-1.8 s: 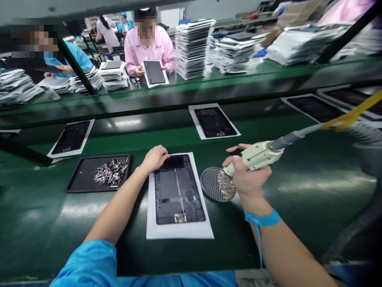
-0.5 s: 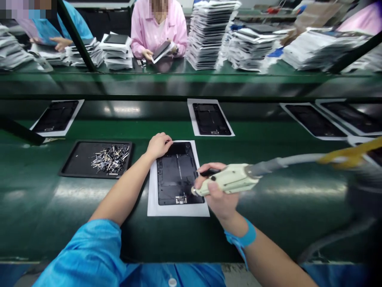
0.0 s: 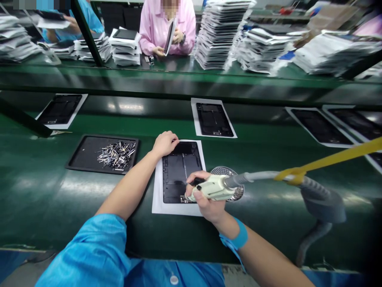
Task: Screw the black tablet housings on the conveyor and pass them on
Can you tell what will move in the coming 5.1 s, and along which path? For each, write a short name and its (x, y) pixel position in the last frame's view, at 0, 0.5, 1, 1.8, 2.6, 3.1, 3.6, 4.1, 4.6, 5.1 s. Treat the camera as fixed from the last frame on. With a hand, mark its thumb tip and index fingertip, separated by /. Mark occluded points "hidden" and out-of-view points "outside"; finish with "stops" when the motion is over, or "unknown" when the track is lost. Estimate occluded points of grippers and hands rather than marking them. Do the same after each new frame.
cream electric screwdriver: (214, 188) (219, 182) (245, 167) (239, 164) (238, 163) (238, 163) (250, 161) stops
black tablet housing on white sheet: (181, 174) (181, 174) (186, 177) (158, 111) (141, 111) stops
black tablet housing on white sheet: (214, 119) (214, 119) (214, 119) (214, 119) (202, 110) (195, 110) (186, 186) (185, 208) stops
left hand: (177, 141)/(177, 142) (172, 147)/(166, 145) (151, 178)/(150, 180) (137, 116)/(136, 114) (188, 127)/(186, 129) (184, 130)/(186, 130) (179, 226)/(180, 224) (179, 253)/(176, 241) (94, 150)/(92, 154) (99, 158)/(98, 163)
right hand: (192, 191)/(195, 177) (202, 183)/(206, 173) (232, 167)/(237, 160) (230, 164)/(230, 158) (229, 164)/(229, 158) (230, 164)/(229, 158) (240, 161)/(242, 155) (237, 161)/(239, 156) stops

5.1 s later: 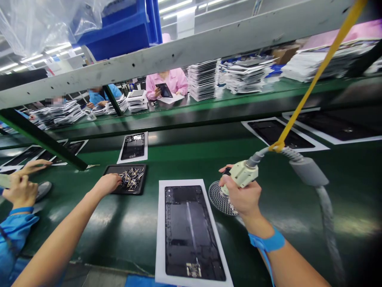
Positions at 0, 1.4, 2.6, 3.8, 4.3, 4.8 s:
cream electric screwdriver: (241, 175) (240, 173) (223, 163) (211, 164) stops
round perforated screw tray: (224, 198) (224, 198) (224, 198) (241, 211) (242, 207) (243, 213)
left hand: (119, 182)/(119, 186) (164, 192)/(165, 195) (169, 186)/(164, 191) stops
right hand: (222, 174)/(226, 170) (223, 175)/(225, 170) (228, 170)/(232, 165) (238, 221)/(250, 197) (236, 216)/(251, 197) (248, 235)/(254, 205)

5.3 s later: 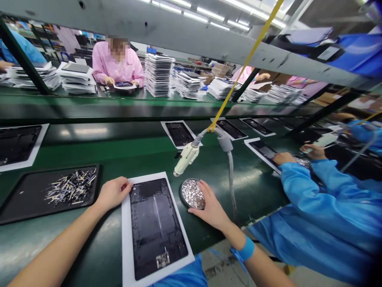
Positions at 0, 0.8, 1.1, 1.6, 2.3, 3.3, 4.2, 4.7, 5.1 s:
right hand: (192, 206)/(197, 182) (192, 206)/(201, 187) (190, 203)/(202, 185) (188, 219)/(192, 195) (190, 221)/(185, 198) (193, 186)/(192, 188) (202, 183)/(196, 184) (200, 188)/(194, 189) (204, 182)/(198, 183)

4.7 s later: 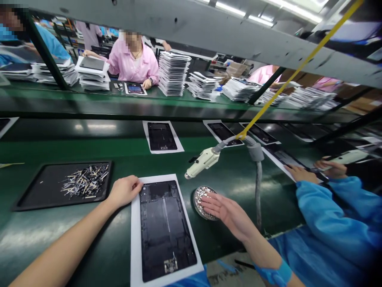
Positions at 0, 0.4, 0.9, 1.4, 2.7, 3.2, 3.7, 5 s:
right hand: (212, 194)/(204, 194) (216, 187)/(209, 188) (212, 191)/(204, 191) (212, 191)/(204, 191) (198, 221)/(193, 201) (204, 224)/(199, 201) (206, 223)/(203, 201) (203, 231)/(199, 206)

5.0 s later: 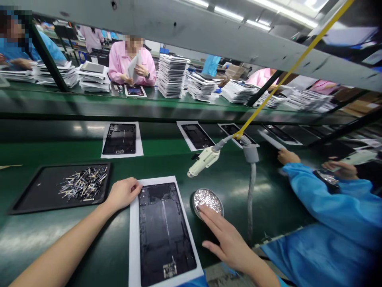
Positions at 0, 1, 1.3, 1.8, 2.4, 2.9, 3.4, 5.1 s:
black tablet housing on white sheet: (121, 140) (121, 140) (121, 140) (121, 140) (121, 140) (121, 140) (121, 140) outside
left hand: (138, 186)/(132, 193) (138, 185)/(132, 192) (138, 185)/(132, 192) (138, 185)/(133, 192) (138, 186)/(133, 192) (138, 186)/(133, 193) (135, 180)/(133, 187) outside
right hand: (202, 235)/(197, 209) (210, 193)/(205, 198) (211, 190)/(206, 194) (209, 191)/(202, 192) (212, 199)/(206, 197) (206, 209)/(207, 197) (199, 208)/(206, 193) unknown

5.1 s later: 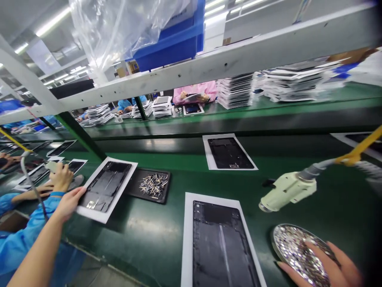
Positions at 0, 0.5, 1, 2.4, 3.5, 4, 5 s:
black tablet housing on white sheet: (106, 186) (96, 209) (121, 189) stops
round perforated screw tray: hidden hidden (299, 249) (296, 254) (306, 256) (303, 254) (276, 227)
left hand: (89, 187)/(89, 190) (81, 208)/(81, 213) (120, 196)/(121, 190) (203, 200)/(203, 204) stops

